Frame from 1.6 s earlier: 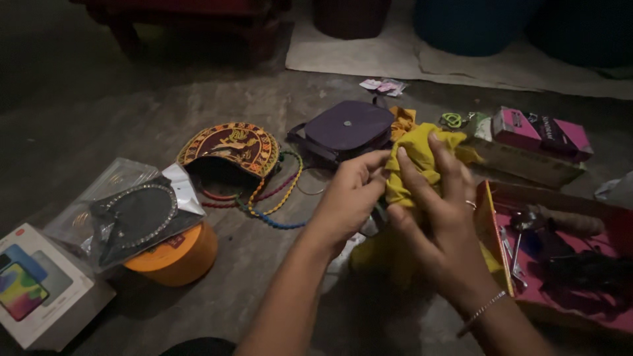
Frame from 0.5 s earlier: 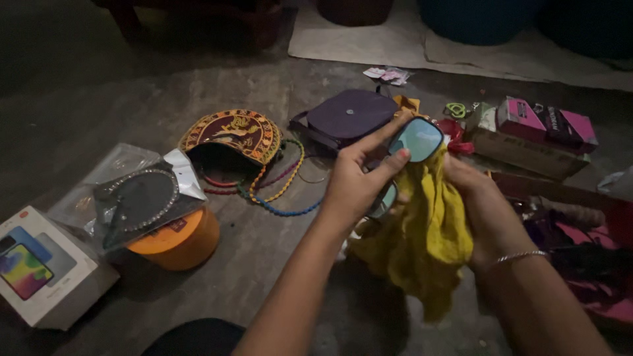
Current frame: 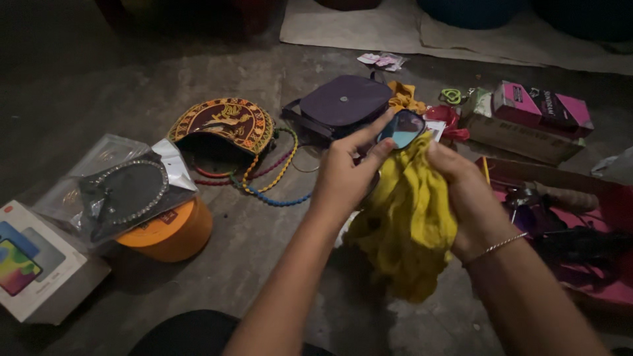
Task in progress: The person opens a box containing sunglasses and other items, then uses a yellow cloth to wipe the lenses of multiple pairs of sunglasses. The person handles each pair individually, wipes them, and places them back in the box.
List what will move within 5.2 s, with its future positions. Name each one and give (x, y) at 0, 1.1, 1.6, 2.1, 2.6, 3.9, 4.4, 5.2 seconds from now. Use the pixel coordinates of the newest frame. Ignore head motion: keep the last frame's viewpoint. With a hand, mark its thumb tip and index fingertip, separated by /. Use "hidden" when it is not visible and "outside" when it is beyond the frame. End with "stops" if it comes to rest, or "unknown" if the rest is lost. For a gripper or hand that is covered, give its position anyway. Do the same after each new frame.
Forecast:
yellow cloth: (410, 218) (369, 227) (417, 224) (423, 229) stops
thin metal-framed sunglasses: (394, 146) (361, 126) (354, 125) (288, 129) (345, 145) (333, 145) (337, 153) (356, 153)
left hand: (396, 143)/(391, 113) (367, 119)/(361, 100) (377, 140)/(339, 107) (286, 111)/(293, 100) (355, 131)/(317, 92) (332, 124)/(336, 123) (346, 139)/(334, 125) (274, 111)/(343, 125)
right hand: (432, 147)/(408, 145) (367, 166)/(350, 175) (439, 166)/(415, 175) (394, 170)/(382, 171) (405, 141)/(410, 117) (392, 152)/(386, 146) (389, 149)/(384, 134) (395, 164)/(394, 143)

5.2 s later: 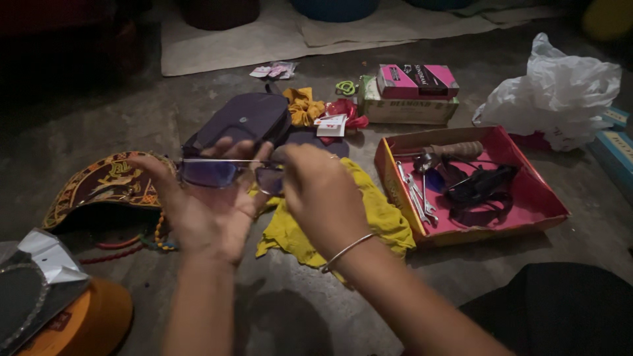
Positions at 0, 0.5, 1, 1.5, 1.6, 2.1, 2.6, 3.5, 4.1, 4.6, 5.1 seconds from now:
thin metal-framed sunglasses: (242, 174) (290, 198) (281, 189) (281, 195) (279, 194) (287, 189) (376, 166) (502, 218) (473, 222) stops
black wraparound sunglasses: (481, 184) (481, 184) (481, 184) (481, 184) (481, 184) (481, 184) (481, 184) (481, 184) (466, 186) (472, 184) (499, 149)
left hand: (126, 159)/(221, 149) (271, 201)/(274, 193) (199, 152)/(212, 161) (247, 167)/(246, 167) (258, 181)/(255, 178) (269, 187)/(271, 185) (263, 169)/(242, 153) (302, 216)/(275, 164) (284, 196)/(251, 153) (279, 194)/(248, 152) (278, 181)/(246, 151)
right hand: (287, 172)/(280, 152) (323, 148)/(317, 137) (325, 154)/(313, 137) (309, 182)/(304, 162) (307, 177)/(306, 149) (313, 169)/(302, 154) (412, 157)/(385, 163) (456, 210)/(470, 206) (472, 186)/(481, 165) (482, 187)/(483, 166) (472, 151)/(463, 148)

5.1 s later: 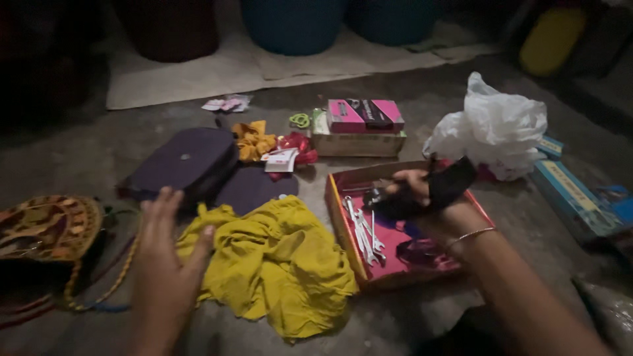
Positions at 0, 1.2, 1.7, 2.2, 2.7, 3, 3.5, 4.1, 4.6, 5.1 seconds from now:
black wraparound sunglasses: (423, 193) (80, 209) (89, 246) (58, 224) (83, 209) (96, 204) (47, 185) (87, 188) (132, 220) (74, 231)
left hand: (211, 227)/(177, 196) (215, 193)/(219, 193) (219, 201)/(218, 193) (180, 172)/(183, 172) (150, 171)/(156, 164) (130, 174)/(161, 157) (107, 186)/(156, 184) (99, 176)/(129, 205) (139, 194)/(167, 200) (127, 193)/(151, 205)
right hand: (412, 186)/(405, 183) (256, 157)/(256, 145) (235, 180)/(233, 160) (221, 236)/(224, 206) (237, 219)/(226, 186) (263, 192)/(248, 170) (298, 137)/(264, 166) (286, 159)/(266, 183) (298, 175)/(282, 174) (321, 252)/(324, 230)

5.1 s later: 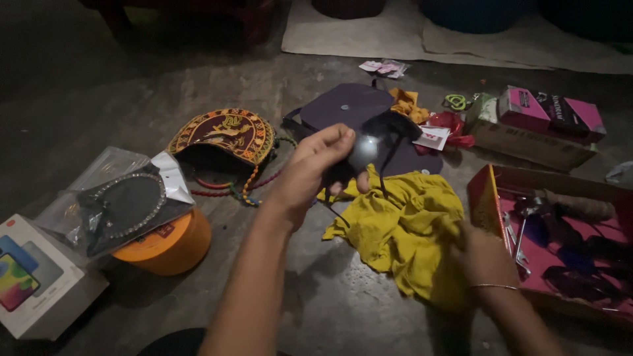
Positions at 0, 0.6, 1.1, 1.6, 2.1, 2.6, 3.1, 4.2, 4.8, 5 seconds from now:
yellow cloth: (405, 232) (353, 217) (405, 195) (403, 185) (414, 212) (410, 212) (423, 211) (371, 245) (375, 274) (386, 272)
black wraparound sunglasses: (368, 146) hidden hidden hidden (396, 152) (417, 132) (420, 128) (390, 131) (354, 126) (331, 119)
left hand: (350, 131)/(360, 147) (355, 136)/(405, 150) (366, 139)/(414, 136) (372, 137)/(408, 164) (382, 135)/(393, 159) (393, 153)/(408, 113) (413, 150)/(412, 116) (388, 147)/(390, 112) (368, 127)/(356, 99) (334, 116)/(319, 92)
right hand: (449, 246)/(457, 226) (372, 180)/(390, 143) (423, 133)/(419, 130) (417, 156)/(415, 130) (436, 170)/(440, 145) (429, 168)/(413, 151) (459, 157)/(434, 153) (395, 193)/(382, 172) (400, 259)/(386, 208) (428, 255)/(422, 208)

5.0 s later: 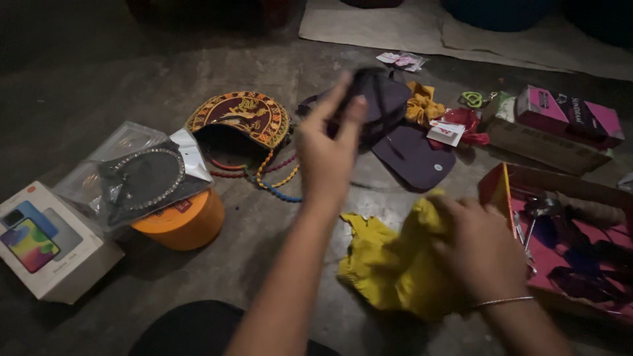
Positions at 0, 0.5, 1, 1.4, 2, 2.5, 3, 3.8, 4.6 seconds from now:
yellow cloth: (401, 259) (423, 206) (414, 243) (432, 258) stops
black wraparound sunglasses: (356, 104) (436, 121) (342, 131) (336, 117) (368, 140) (400, 167) (394, 162) (439, 169) outside
left hand: (361, 100)/(346, 75) (404, 134)/(417, 110) (360, 131)/(363, 114) (320, 90)/(351, 114) (320, 114)/(357, 104) (357, 125)/(363, 125) (370, 126)/(365, 121) (398, 123)/(389, 110) (399, 188)/(374, 135)
right hand: (438, 247)/(436, 201) (415, 171)/(425, 141) (439, 225)/(451, 193) (462, 162)/(451, 154) (448, 152)/(426, 168) (473, 146)/(448, 155) (458, 155)/(437, 151) (490, 170)/(465, 160) (631, 277)/outside

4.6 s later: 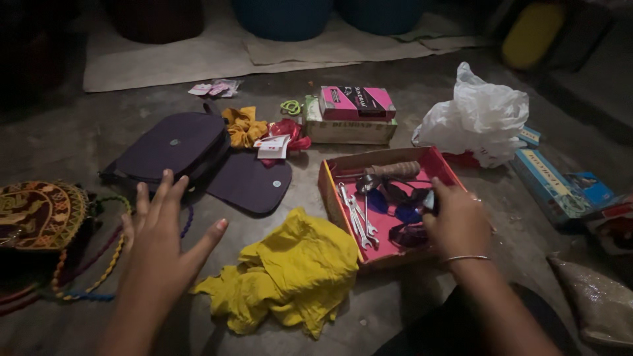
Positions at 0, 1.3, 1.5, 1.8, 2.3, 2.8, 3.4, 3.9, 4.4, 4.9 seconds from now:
black wraparound sunglasses: (435, 201) (418, 194) stops
blue-lens sunglasses: (393, 208) (394, 206) (397, 211) (405, 222) (444, 168) (395, 141) (267, 151) (236, 190) (189, 170) (216, 160)
dark purple-tinted sunglasses: (410, 235) (386, 229) (386, 233) (383, 229) (377, 223) (377, 223) hidden hidden hidden hidden
left hand: (226, 225)/(180, 180) (215, 221)/(171, 180) (215, 220)/(174, 180) (213, 217)/(171, 180) (205, 216)/(163, 181) (201, 200)/(164, 164) (257, 204)/(214, 148) (207, 175)/(200, 143) (130, 163)/(123, 129) (170, 173)/(180, 155)
right hand: (427, 214)/(432, 180) (413, 224)/(408, 202) (414, 225)/(410, 202) (418, 225)/(414, 207) (444, 177)/(441, 168) (397, 152)/(382, 132) (276, 147)/(264, 141) (232, 178)/(240, 189) (247, 132)/(229, 150) (277, 133)/(264, 133)

